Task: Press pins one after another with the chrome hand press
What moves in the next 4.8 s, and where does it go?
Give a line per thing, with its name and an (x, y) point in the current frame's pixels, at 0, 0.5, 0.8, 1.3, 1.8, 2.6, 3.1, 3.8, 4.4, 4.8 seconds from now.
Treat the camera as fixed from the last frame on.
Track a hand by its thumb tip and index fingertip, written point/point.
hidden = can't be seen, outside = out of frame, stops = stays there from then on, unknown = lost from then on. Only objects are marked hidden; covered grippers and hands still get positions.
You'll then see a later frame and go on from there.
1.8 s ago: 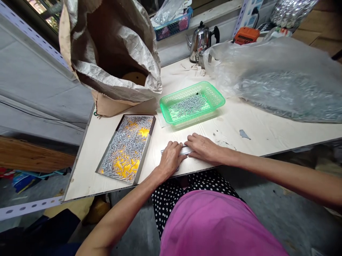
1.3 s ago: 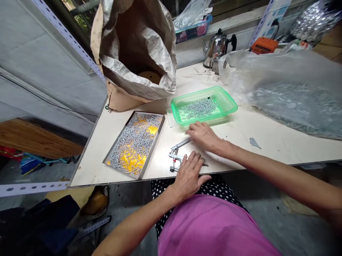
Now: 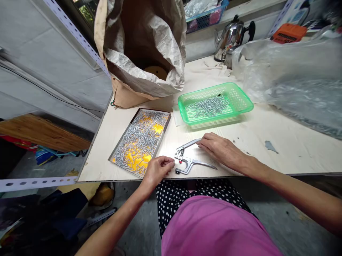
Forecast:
chrome hand press: (187, 157) (189, 156) (189, 156) (190, 156) (191, 156) (193, 159) (198, 154) (199, 150) (186, 152) (185, 150)
small metal pin: (174, 160) (182, 164) (182, 166) (184, 166) (183, 167) (183, 168) hidden hidden hidden hidden
left hand: (175, 164)/(174, 163) (184, 166)/(183, 169) (185, 164)/(181, 168) (190, 165)/(182, 170) (187, 167)/(182, 172) (185, 167)/(180, 174) (199, 162)/(201, 146) (202, 153)/(199, 149) (217, 172)/(217, 162) (186, 181)/(190, 176)
right hand: (201, 145)/(200, 148) (205, 139)/(202, 141) (200, 137)/(201, 141) (202, 136)/(202, 141) (201, 139)/(202, 142) (207, 165)/(200, 144) (199, 160)/(194, 139) (204, 151)/(207, 147) (201, 133)/(202, 134) (173, 158)/(175, 161)

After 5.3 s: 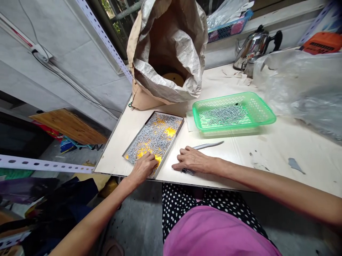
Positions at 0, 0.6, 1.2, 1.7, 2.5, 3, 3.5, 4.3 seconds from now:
chrome hand press: (197, 156) (198, 158) (197, 158) (197, 158) (198, 160) stops
small metal pin: hidden (163, 158) (187, 162) (189, 164) (188, 167) (189, 172) (189, 173) hidden
left hand: (158, 165)/(157, 169) (164, 160)/(163, 161) (187, 161)/(185, 164) (190, 164)/(185, 169) (190, 170)/(185, 172) (195, 176)/(183, 178) (196, 175)/(183, 178) (192, 170)/(187, 173)
right hand: (181, 167)/(178, 168) (177, 171)/(178, 173) (210, 166)/(213, 163) (214, 168)/(214, 170) (218, 168)/(215, 173) (213, 175)/(208, 150) (212, 172)/(204, 151) (214, 171)/(204, 155)

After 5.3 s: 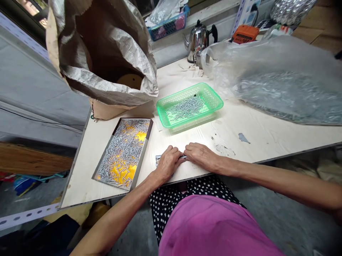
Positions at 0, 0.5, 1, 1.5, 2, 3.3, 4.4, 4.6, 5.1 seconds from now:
chrome hand press: (181, 157) (169, 163) (170, 160) (168, 164) (167, 167) (172, 164) (177, 162) (180, 160) (183, 161)
left hand: (186, 157)/(182, 159) (198, 183)/(195, 168) (200, 205)/(199, 191) (125, 177)/(124, 179) (127, 174)/(130, 175) (170, 175)/(165, 182) (178, 170)/(178, 157) (183, 169)/(183, 149) (188, 164)/(183, 163)
right hand: (185, 157)/(187, 158) (184, 146)/(186, 147) (160, 179)/(161, 179) (151, 170)/(154, 171) (173, 150)/(177, 151) (184, 171)/(183, 166) (186, 166)/(175, 149) (192, 168)/(184, 149) (189, 161)/(191, 164)

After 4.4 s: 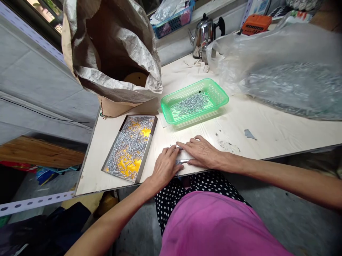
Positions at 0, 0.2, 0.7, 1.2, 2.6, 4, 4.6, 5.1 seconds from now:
chrome hand press: (180, 156) (183, 155) (185, 155) (173, 159) (172, 160) (175, 158) (173, 158) (171, 159)
left hand: (181, 165)/(181, 152) (186, 164)/(186, 145) (191, 159)/(186, 158) (201, 179)/(198, 163) (132, 163)/(134, 166) (169, 170)/(165, 172) (172, 171)/(163, 175) (171, 170)/(163, 174)
right hand: (188, 161)/(178, 144) (195, 163)/(187, 145) (192, 156)/(194, 159) (193, 146)/(193, 145) (178, 153)/(181, 152) (183, 164)/(184, 165) (186, 168)/(178, 141) (185, 164)/(177, 145)

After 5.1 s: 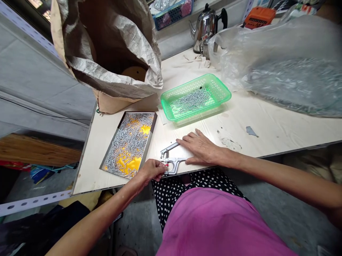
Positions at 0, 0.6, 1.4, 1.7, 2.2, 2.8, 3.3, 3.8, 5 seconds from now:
chrome hand press: (173, 156) (182, 154) (185, 154) (173, 156) (168, 159) (166, 164) (170, 158) (172, 157) (174, 157)
left hand: (173, 168)/(164, 172) (184, 162)/(185, 145) (190, 158)/(187, 154) (194, 170)/(192, 156) (203, 180)/(199, 163) (129, 164)/(130, 165) (129, 162)/(130, 164) (163, 163)/(162, 165) (171, 168)/(166, 173)
right hand: (186, 161)/(178, 142) (191, 163)/(185, 145) (189, 158)/(191, 156) (191, 150)/(190, 146) (171, 157)/(171, 156) (152, 140)/(152, 142) (179, 163)/(180, 162) (183, 161)/(184, 162) (184, 168)/(175, 141)

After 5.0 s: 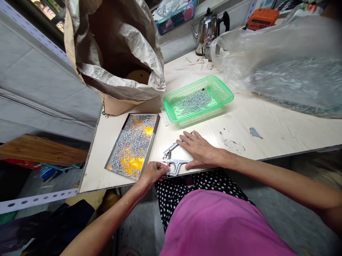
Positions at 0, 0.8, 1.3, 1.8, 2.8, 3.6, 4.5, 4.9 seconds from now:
chrome hand press: (176, 158) (175, 158) (183, 154) (187, 154) (172, 159) (170, 163) (173, 158) (172, 157)
left hand: (173, 168)/(168, 173) (170, 164)/(168, 161) (186, 163)/(186, 144) (193, 161)/(189, 155) (208, 186)/(202, 164) (134, 160)/(133, 163) (165, 165)/(164, 167) (168, 166)/(165, 169)
right hand: (186, 168)/(177, 142) (184, 163)/(175, 146) (196, 163)/(189, 146) (194, 158)/(194, 156) (181, 144)/(180, 143) (173, 108)/(173, 107) (185, 164)/(186, 166) (187, 162)/(186, 165)

